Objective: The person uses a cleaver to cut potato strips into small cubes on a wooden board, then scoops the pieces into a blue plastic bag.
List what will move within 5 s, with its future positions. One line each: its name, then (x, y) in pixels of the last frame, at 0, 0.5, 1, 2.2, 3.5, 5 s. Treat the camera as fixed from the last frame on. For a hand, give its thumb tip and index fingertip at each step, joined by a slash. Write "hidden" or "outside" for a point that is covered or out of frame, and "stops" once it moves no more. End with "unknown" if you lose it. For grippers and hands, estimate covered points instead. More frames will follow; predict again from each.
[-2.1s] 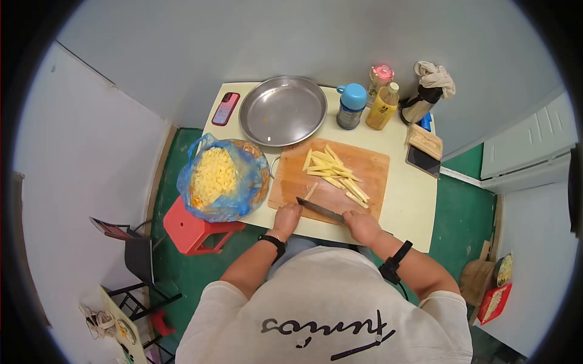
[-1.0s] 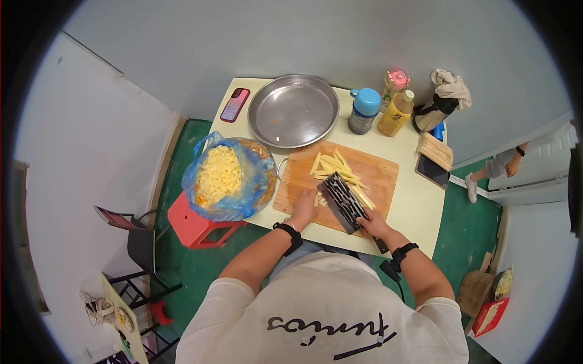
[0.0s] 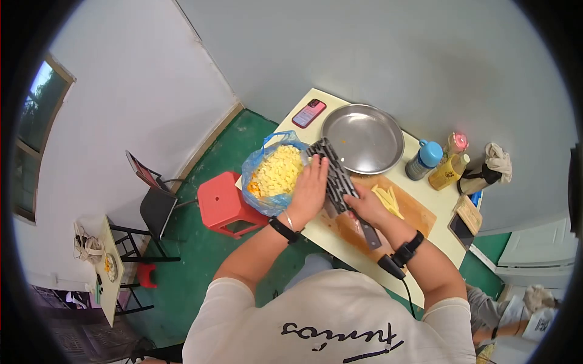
black patterned cleaver: (336, 182) (332, 178) (408, 228) (384, 228) (376, 228) (377, 231)
left hand: (318, 183)/(323, 158) (280, 185)/(283, 166) (336, 177)/(343, 170) (357, 227)/(354, 225) stops
right hand: (345, 196)/(344, 193) (343, 190)/(342, 190) (413, 245)/(413, 244) (396, 251)/(395, 247) stops

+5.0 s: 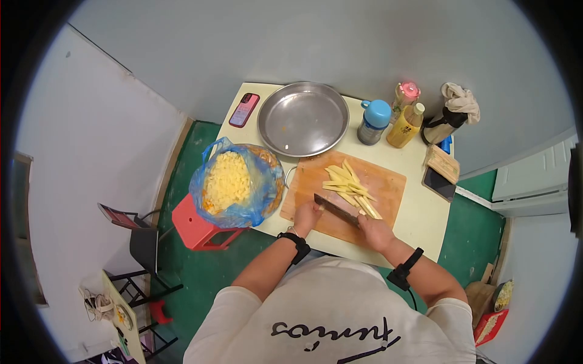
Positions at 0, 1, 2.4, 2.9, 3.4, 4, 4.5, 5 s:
black patterned cleaver: (340, 212) (338, 211) (351, 222) (360, 219) (344, 223) (323, 200) (256, 189) (372, 209)
left hand: (322, 212)/(316, 212) (318, 212)/(315, 212) (333, 211)/(338, 204) (320, 203)/(320, 194) (322, 209)/(325, 195) (293, 187)/(298, 173) (227, 195)/(224, 178) (268, 188)/(269, 185)
right hand: (363, 226)/(362, 222) (363, 227)/(362, 222) (369, 232)/(363, 225) (373, 238)/(374, 230) (348, 240)/(349, 238) (330, 218)/(331, 211) (265, 198)/(271, 195) (386, 225)/(389, 221)

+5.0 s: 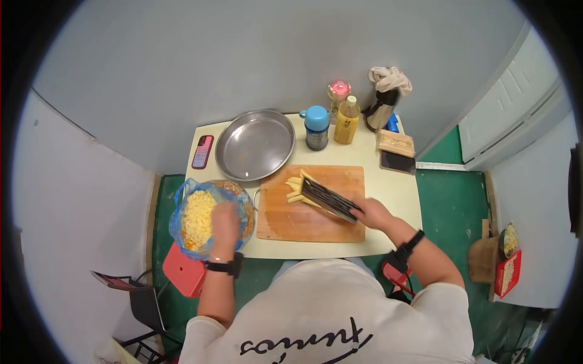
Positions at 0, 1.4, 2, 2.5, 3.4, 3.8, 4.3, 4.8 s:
black patterned cleaver: (334, 202) (334, 210) (326, 214) (326, 215) (326, 220) stops
left hand: (235, 210)/(235, 207) (309, 229)/(302, 226) (307, 230)/(303, 228) stops
right hand: (352, 212)/(354, 208) (358, 215)/(360, 212) (357, 219)/(353, 214) (354, 219)/(353, 216) (355, 223)/(353, 220) stops

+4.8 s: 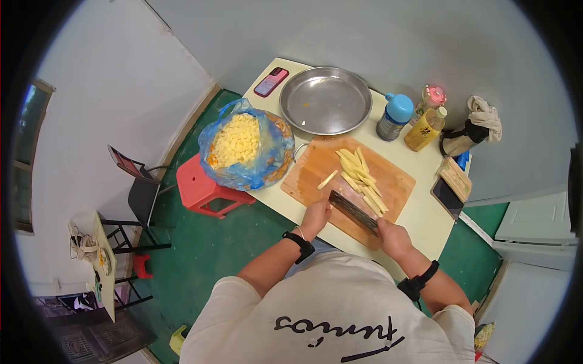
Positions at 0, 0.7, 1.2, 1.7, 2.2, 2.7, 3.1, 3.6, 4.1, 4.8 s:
black patterned cleaver: (356, 214) (359, 215) (361, 202) (351, 202) (348, 206) (344, 209) (343, 209) (343, 212) (345, 213) (364, 204)
potato strip: (327, 179) (327, 179) (324, 195) (325, 199) (325, 200) (325, 199) (326, 198) (329, 194) (332, 192) (334, 191)
left hand: (330, 208)/(327, 208) (324, 194)/(322, 193) (316, 206)/(312, 201) (318, 209)/(314, 206) (321, 208)/(316, 205) (320, 211)/(317, 204) (321, 210)/(318, 205) (319, 208)/(318, 208) (316, 208)/(316, 207) (327, 202)/(330, 186)
right hand: (377, 230)/(381, 228) (380, 231)/(385, 228) (379, 220)/(383, 220) (373, 222)/(375, 219) (373, 226)/(372, 221) (371, 229)/(369, 223) (371, 229)/(369, 224) (370, 231)/(368, 225) (371, 232)/(370, 227) (373, 221)/(378, 219)

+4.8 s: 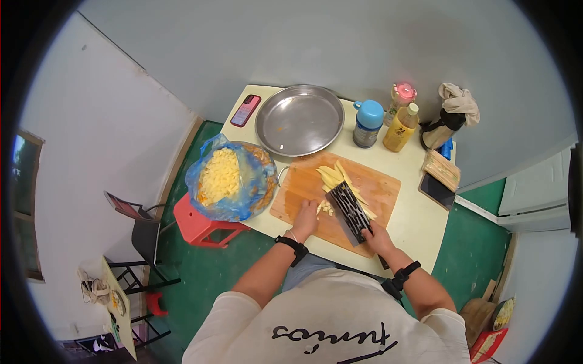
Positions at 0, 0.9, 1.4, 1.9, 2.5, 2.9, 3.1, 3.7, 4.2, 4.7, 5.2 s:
black patterned cleaver: (352, 216) (268, 179) (236, 177) (351, 203) (357, 232) (352, 226) (354, 226) (352, 216) (325, 197) (318, 194) (312, 195)
potato strip: (328, 208) (251, 166) hidden hidden hidden hidden hidden hidden hidden hidden hidden
potato strip: (321, 207) (247, 169) hidden hidden hidden hidden hidden hidden hidden hidden hidden
left hand: (315, 219)/(315, 204) (247, 179)/(243, 157) (217, 188)/(215, 171) (296, 197)/(299, 196) (306, 195)/(307, 196) (224, 170)/(225, 168) (290, 180)/(294, 178) (308, 211)/(308, 204) stops
right hand: (363, 230)/(368, 227) (280, 198)/(282, 193) (247, 185)/(253, 185) (357, 231)/(364, 227) (369, 255)/(374, 254) (369, 249)/(372, 244) (370, 249)/(372, 242) (370, 238)/(372, 232) (350, 218)/(346, 211) (342, 214)/(339, 207) (338, 214)/(334, 208)

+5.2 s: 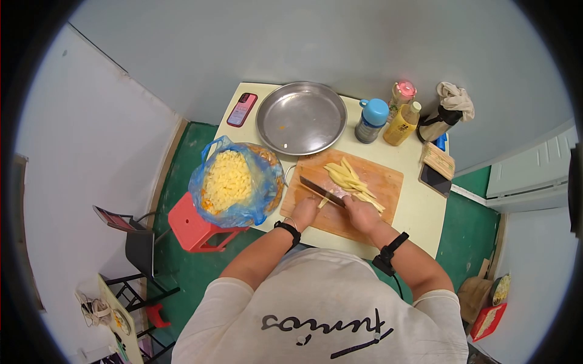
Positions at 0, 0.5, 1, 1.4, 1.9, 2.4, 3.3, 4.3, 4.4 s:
black patterned cleaver: (325, 193) (324, 194) (323, 195) (322, 199) (321, 201) (321, 205) (332, 213) (347, 210) (344, 211)
left hand: (317, 209)/(319, 203) (318, 209)/(319, 203) (319, 209)/(318, 206) (320, 210)/(315, 208) (319, 211)/(313, 210) (317, 212)/(311, 212) (315, 211)/(310, 213) (318, 205)/(324, 189) (320, 206)/(322, 185)
right hand: (353, 210)/(348, 204) (351, 211)/(346, 205) (349, 212)/(346, 207) (348, 214)/(346, 209) (347, 218)/(345, 213) (344, 221)/(345, 215) (358, 227)/(355, 222) (357, 223)/(358, 218) (353, 225)/(354, 221)

